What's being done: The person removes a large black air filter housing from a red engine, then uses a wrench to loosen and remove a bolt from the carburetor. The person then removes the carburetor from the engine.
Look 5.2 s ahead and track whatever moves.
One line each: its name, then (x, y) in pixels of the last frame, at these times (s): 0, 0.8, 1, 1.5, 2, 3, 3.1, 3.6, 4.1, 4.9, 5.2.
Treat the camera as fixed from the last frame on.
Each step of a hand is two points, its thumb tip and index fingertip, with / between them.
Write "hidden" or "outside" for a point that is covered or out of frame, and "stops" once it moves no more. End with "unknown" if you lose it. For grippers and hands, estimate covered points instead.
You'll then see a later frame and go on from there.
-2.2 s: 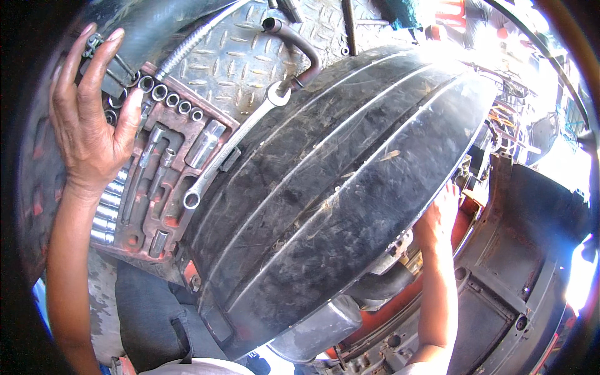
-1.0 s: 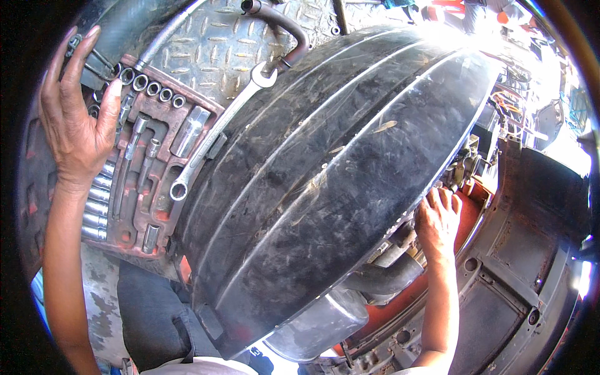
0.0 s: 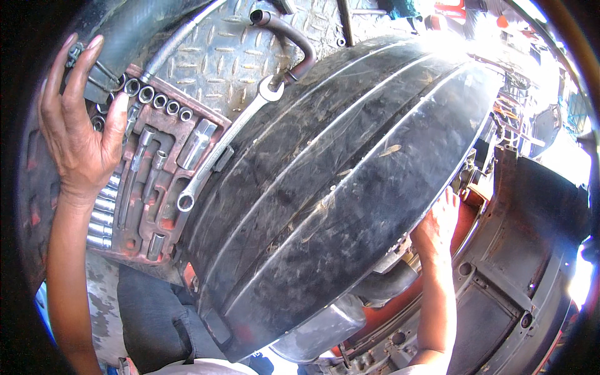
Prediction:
small metal combination wrench: hidden hidden hidden hidden hidden hidden (421, 224) (445, 208) (452, 224) (433, 217) (417, 221)
right hand: (417, 199)/(425, 183) (419, 198)/(423, 182) (418, 207)/(420, 186) (420, 183)/(417, 170) (421, 204)/(418, 188) (420, 208)/(418, 192) (419, 210)/(420, 195) (454, 217)/(451, 210) (458, 231)/(459, 226) (425, 214)/(430, 206) (418, 219)/(418, 199)

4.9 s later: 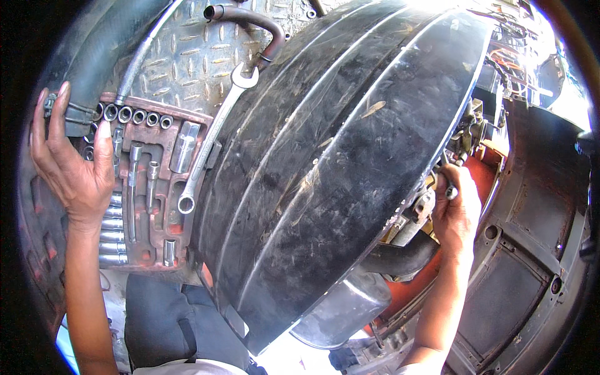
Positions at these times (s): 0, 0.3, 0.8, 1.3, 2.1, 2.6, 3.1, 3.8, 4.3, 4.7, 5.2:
small metal combination wrench: (447, 180) (431, 186) hidden hidden (439, 183) hidden hidden hidden (448, 197) (469, 186) (445, 198)
right hand: (439, 177)/(442, 169) (433, 184)/(429, 163) (436, 192)/(433, 174) (437, 178)/(433, 161) (433, 204)/(429, 189) (427, 182)/(430, 175) (423, 170)/(430, 163) (439, 191)/(432, 173) (440, 199)/(441, 181) (461, 178)/(460, 170) (433, 194)/(435, 175)

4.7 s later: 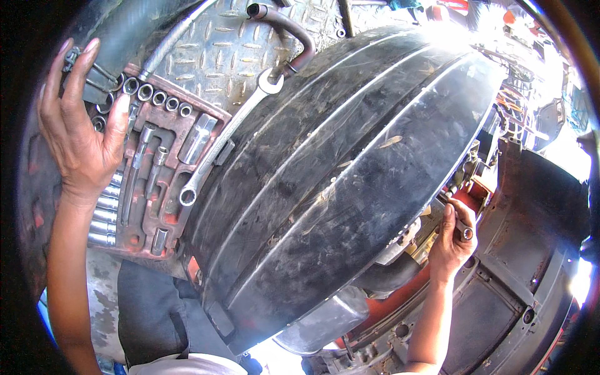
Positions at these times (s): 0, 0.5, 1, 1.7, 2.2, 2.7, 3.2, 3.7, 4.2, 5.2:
small metal combination wrench: (455, 217) (431, 225) (428, 220) (417, 223) (421, 221) hidden hidden hidden hidden hidden
right hand: (449, 208)/(448, 201) (419, 220)/(425, 203) (421, 209)/(425, 190) (420, 211)/(420, 193) (422, 206)/(421, 187) (421, 194)/(417, 180) (426, 160)/(425, 155) (424, 198)/(421, 180) (426, 212)/(420, 194) (424, 188)/(425, 171)

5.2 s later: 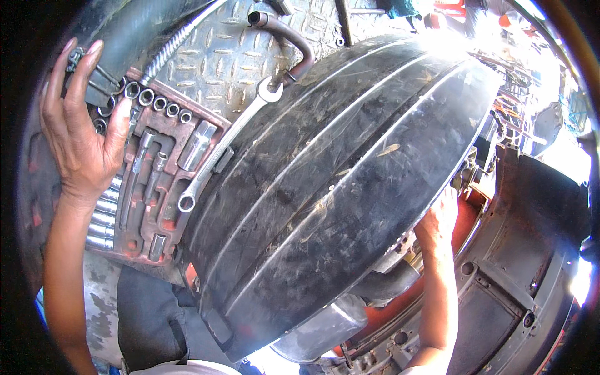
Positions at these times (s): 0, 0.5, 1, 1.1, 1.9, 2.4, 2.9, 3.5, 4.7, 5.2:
small metal combination wrench: hidden hidden hidden hidden hidden (413, 223) (428, 217) hidden (424, 222) (423, 222)
right hand: (422, 195)/(423, 179) (419, 188)/(420, 184) (421, 196)/(421, 186) (417, 201)/(417, 189) (417, 188)/(416, 178) (418, 217)/(415, 199) (422, 202)/(426, 186) (420, 194)/(422, 179) (422, 210)/(425, 191) (421, 203)/(424, 185)

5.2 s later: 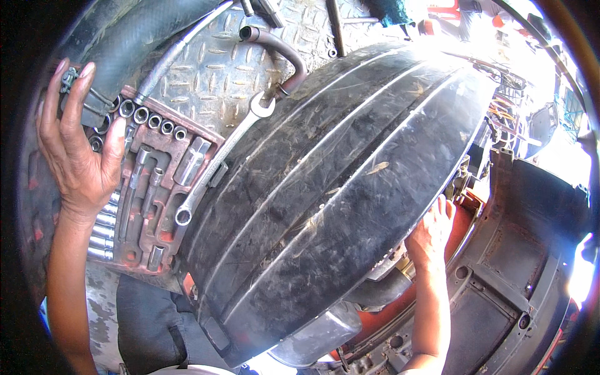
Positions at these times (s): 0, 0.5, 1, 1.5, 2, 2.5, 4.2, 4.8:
right hand: (414, 211)/(417, 193) (413, 224)/(410, 204) (413, 219)/(415, 199) (411, 205)/(416, 189) (406, 210)/(414, 192) (410, 191)/(412, 180) (412, 229)/(410, 212) (412, 210)/(417, 193)

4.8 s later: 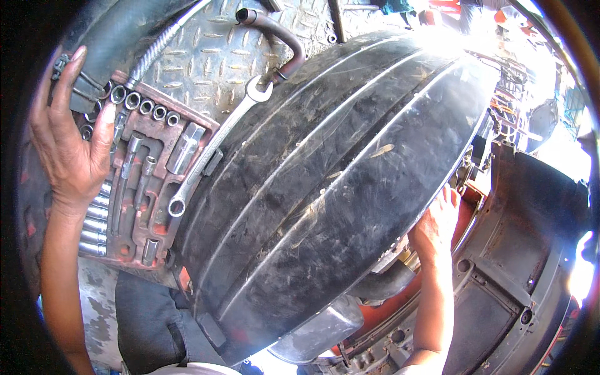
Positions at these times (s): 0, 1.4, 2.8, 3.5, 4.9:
right hand: (415, 200)/(420, 183) (419, 204)/(421, 188) (411, 203)/(416, 186) (418, 208)/(416, 188) (415, 222)/(411, 202)

